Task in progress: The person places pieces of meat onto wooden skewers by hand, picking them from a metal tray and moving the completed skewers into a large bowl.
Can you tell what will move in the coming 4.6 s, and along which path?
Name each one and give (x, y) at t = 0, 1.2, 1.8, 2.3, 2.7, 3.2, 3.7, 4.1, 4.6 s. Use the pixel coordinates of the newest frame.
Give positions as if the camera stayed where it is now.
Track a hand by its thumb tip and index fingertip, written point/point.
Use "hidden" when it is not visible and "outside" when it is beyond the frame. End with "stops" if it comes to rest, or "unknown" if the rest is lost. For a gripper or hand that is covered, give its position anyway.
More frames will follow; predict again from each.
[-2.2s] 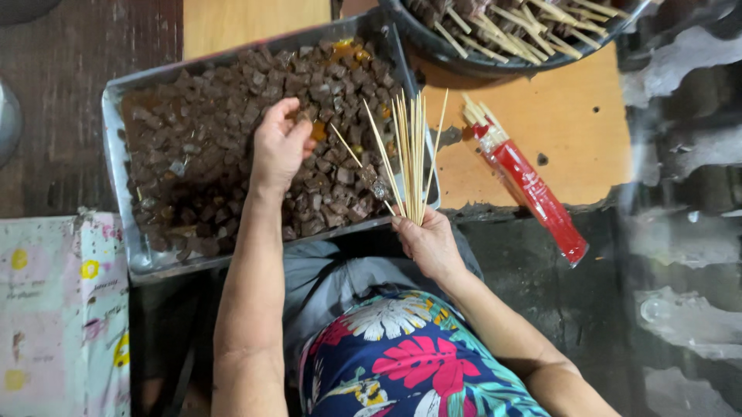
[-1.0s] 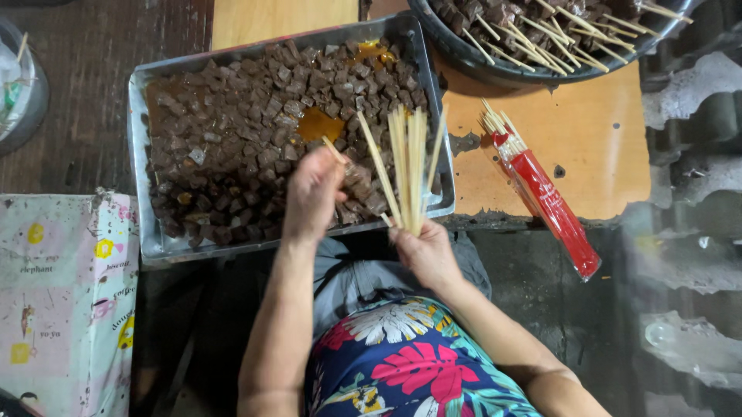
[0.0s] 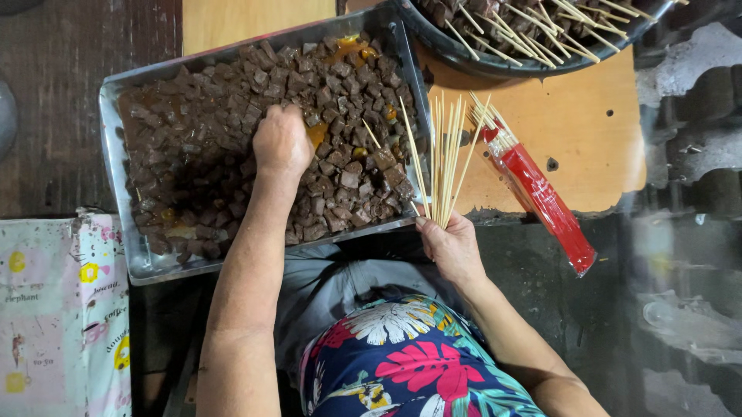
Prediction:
bunch of bare wooden skewers: (445, 162) (454, 154) (431, 168) (401, 181) (394, 180) (376, 175) (395, 172) (447, 158) (429, 166)
wooden skewer with meat cubes: (391, 169) (398, 160) (377, 177) (349, 194) (345, 193) (334, 200) (343, 194) (385, 167) (374, 179)
brown meat cube: (384, 160) (393, 151) (370, 170) (341, 186) (337, 187) hidden hidden hidden hidden
brown meat cube: hidden hidden (329, 152) (297, 139) (296, 148) (320, 186) (334, 184) (378, 150) (365, 162)
left hand: (298, 131)/(299, 117) (332, 163)/(347, 141) (330, 168)/(334, 142) (292, 136)/(298, 126) (298, 145)/(304, 139) (298, 159)/(316, 161) (312, 159)/(331, 169) (300, 146)/(304, 126) (318, 136)/(315, 113)
right hand: (422, 218)/(418, 212) (427, 213)/(423, 208) (412, 226)/(409, 223) (394, 240)/(390, 235) (387, 239)/(384, 233) (368, 240)/(366, 238) (384, 234)/(382, 236) (416, 217)/(415, 216) (407, 229)/(405, 226)

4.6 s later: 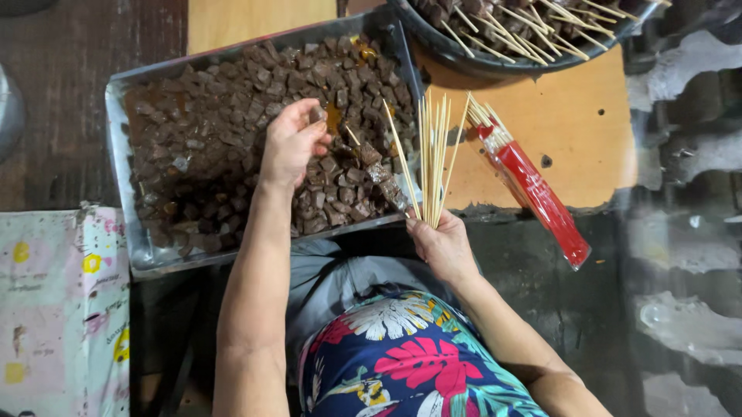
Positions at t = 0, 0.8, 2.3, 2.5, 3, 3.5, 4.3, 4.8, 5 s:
bunch of bare wooden skewers: (432, 160) (393, 171) (484, 95) (575, 9) outside outside (440, 156) (439, 161) (427, 166)
wooden skewer with meat cubes: (378, 173) (346, 187) (419, 118) (515, 1) outside outside hidden hidden hidden
wooden skewer with meat cubes: hidden hidden hidden hidden hidden hidden hidden (403, 166) (390, 173)
brown meat cube: (369, 155) (333, 174) hidden hidden hidden hidden hidden hidden hidden
brown meat cube: (318, 115) (301, 142) (390, 76) hidden hidden hidden hidden hidden hidden
left hand: (323, 130)/(320, 107) (290, 138)/(294, 126) (300, 199)/(278, 185) (300, 196)/(276, 184) (300, 194)/(276, 187) (300, 196)/(279, 188) (295, 178)/(276, 166) (354, 125)/(342, 117) (340, 122)/(336, 118)
right hand: (410, 222)/(409, 219) (392, 229)/(387, 222) (465, 173)/(460, 175) (556, 81)/(553, 78) outside (642, 29)/(635, 30) (437, 209)/(426, 207) (425, 215)/(422, 215) (414, 223)/(410, 219)

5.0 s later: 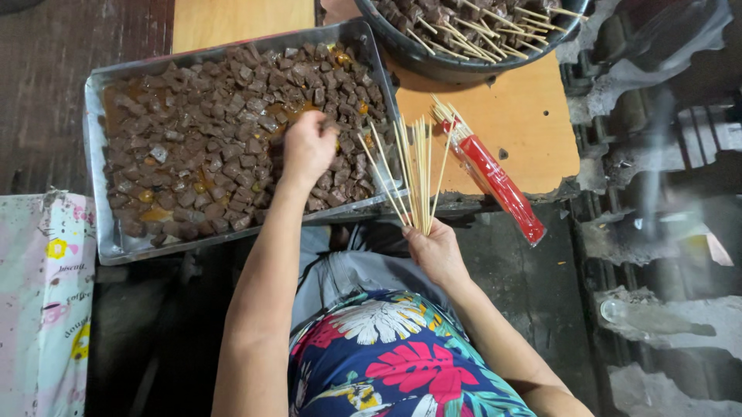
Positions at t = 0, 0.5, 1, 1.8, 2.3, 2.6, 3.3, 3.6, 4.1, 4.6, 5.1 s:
bunch of bare wooden skewers: (417, 175) (373, 180) (357, 180) (405, 154) (404, 157) (400, 160) (363, 162) (355, 167) (350, 171) (358, 170) (364, 170)
wooden skewer with meat cubes: (381, 181) (334, 190) (321, 203) (358, 166) (361, 167) (355, 170) (318, 178) (309, 182) (305, 194) (309, 190) (316, 187)
brown meat cube: (328, 123) (285, 148) (281, 167) (361, 175) (364, 176) (359, 179) (324, 188) (318, 192) (312, 200) (318, 200) (323, 195)
brown meat cube: hidden hidden hidden hidden hidden hidden (268, 128) (254, 132) (289, 180) (307, 186) (313, 183)
left hand: (334, 129)/(330, 126) (275, 146)/(287, 139) (277, 161)/(285, 154) (302, 95)/(310, 85) (306, 118)/(296, 100) (309, 130)/(299, 116) (258, 114)/(266, 115) (237, 122)/(257, 127) (262, 147)/(275, 147) (191, 170)/(182, 161) (166, 133)/(160, 108)
right hand: (404, 229)/(400, 226) (375, 237)/(371, 231) (356, 242)/(353, 235) (383, 214)/(383, 216) (387, 217)/(385, 211) (383, 214)/(381, 213) (357, 221)/(354, 217) (353, 228)/(350, 222) (345, 232)/(343, 228) (351, 233)/(349, 229) (357, 227)/(352, 225)

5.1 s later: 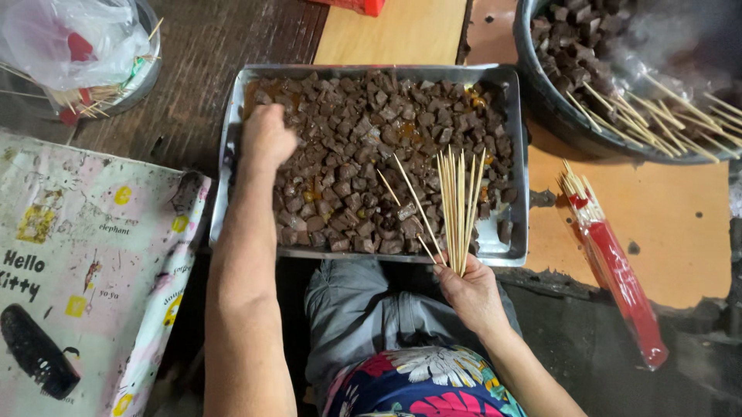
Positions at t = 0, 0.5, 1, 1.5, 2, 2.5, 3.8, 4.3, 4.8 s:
bunch of bare wooden skewers: (459, 211) (458, 202) (454, 202) (445, 202) (444, 203) (427, 205) (419, 208) (421, 192) (459, 181)
wooden skewer with meat cubes: (407, 217) (406, 209) (404, 207) (400, 208) (397, 209) (381, 217) (376, 218) (371, 202) (403, 190)
brown meat cube: (412, 226) (411, 219) (409, 217) (405, 217) (402, 219) (387, 227) (380, 228) (383, 228) hidden
brown meat cube: (406, 212) (404, 205) (403, 202) (399, 202) (396, 204) (380, 213) (375, 212) (378, 211) hidden
brown meat cube: hidden hidden hidden hidden (309, 98) (329, 163) (359, 191) (371, 195) (400, 183)
left hand: (283, 136)/(284, 113) (283, 115)/(278, 113) (303, 101)/(308, 81) (316, 95)/(314, 91) (320, 100)/(312, 103) (322, 149)/(329, 148) (366, 187)/(370, 184) (356, 178)/(362, 176) (331, 118)/(330, 102)
right hand: (438, 265)/(434, 262) (437, 259)/(434, 254) (436, 255)/(430, 250) (432, 254)/(427, 250) (428, 260)/(424, 254) (418, 267)/(414, 262) (402, 268)/(402, 262) (401, 252)/(399, 246) (427, 239)/(427, 236)

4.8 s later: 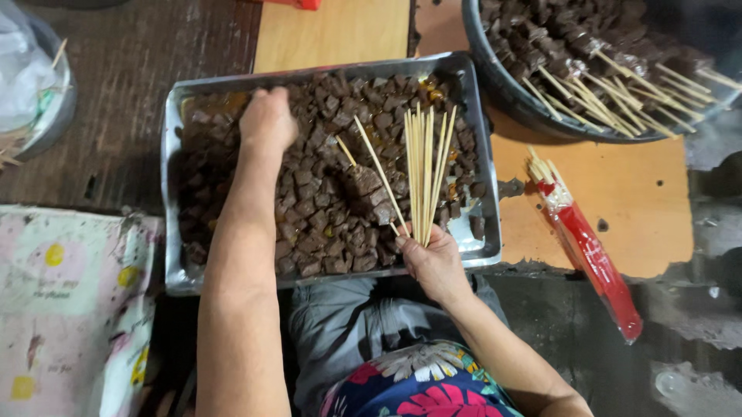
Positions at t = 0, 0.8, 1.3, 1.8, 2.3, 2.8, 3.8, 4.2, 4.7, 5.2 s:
bunch of bare wooden skewers: (425, 174) (393, 191) (389, 209) (388, 210) (383, 214) (375, 212) (478, 188) (494, 180) (474, 184) (447, 189)
wooden skewer with meat cubes: (369, 189) (347, 207) (348, 225) (344, 228) (339, 230) (332, 234) (415, 189) (433, 180) (419, 188) (391, 198)
brown meat cube: (365, 182) (346, 202) (344, 221) (339, 222) (336, 226) hidden hidden hidden hidden hidden
brown meat cube: hidden (299, 157) (297, 182) (302, 193) (298, 194) (326, 224) (406, 169) (426, 159) (410, 168) (381, 179)
left hand: (284, 116)/(281, 98) (291, 146)/(299, 142) (302, 177)/(308, 172) (291, 185)/(302, 180) (288, 184)/(301, 179) (308, 200)/(320, 194) (356, 97)/(338, 74) (338, 139)/(336, 127) (358, 133)/(372, 124) (327, 135)/(332, 122)
right hand: (400, 238)/(399, 234) (390, 255)/(384, 246) (391, 271)/(385, 263) (386, 274)/(382, 265) (384, 278)/(379, 271) (368, 278)/(366, 271) (439, 245)/(441, 242) (452, 237)/(453, 234) (441, 242)/(441, 239) (423, 253)/(423, 247)

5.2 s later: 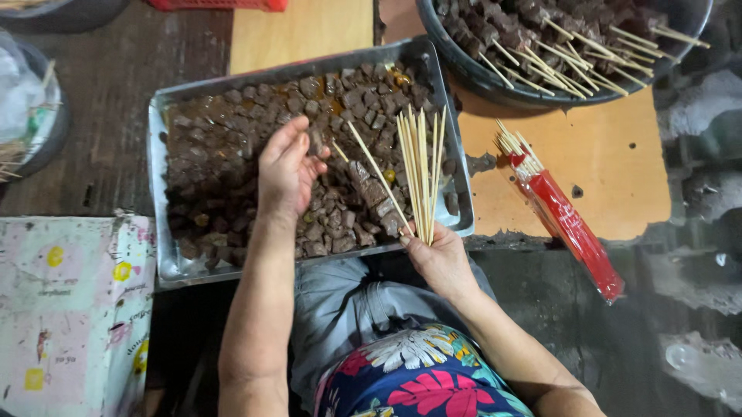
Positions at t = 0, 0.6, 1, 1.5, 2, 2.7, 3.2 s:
bunch of bare wooden skewers: (421, 176) (393, 192) (391, 191) (396, 180) (572, 50) outside (424, 174)
wooden skewer with meat cubes: (369, 190) (346, 207) (341, 210) (345, 197) (510, 39) (509, 29) hidden
brown meat cube: (357, 173) (333, 195) (327, 197) hidden hidden hidden hidden
brown meat cube: (313, 140) (296, 162) (308, 180) (317, 167) hidden hidden hidden
left hand: (301, 136)/(305, 123) (280, 156)/(290, 149) (293, 174)/(301, 164) (264, 184)/(264, 172) (295, 222)/(276, 212) (284, 217)/(266, 208) (321, 114)/(314, 104)
right hand: (405, 239)/(403, 234) (391, 255)/(387, 247) (383, 256)/(381, 250) (389, 247)/(385, 243) (537, 117)/(537, 111) (548, 40)/(548, 35) (450, 229)/(450, 222)

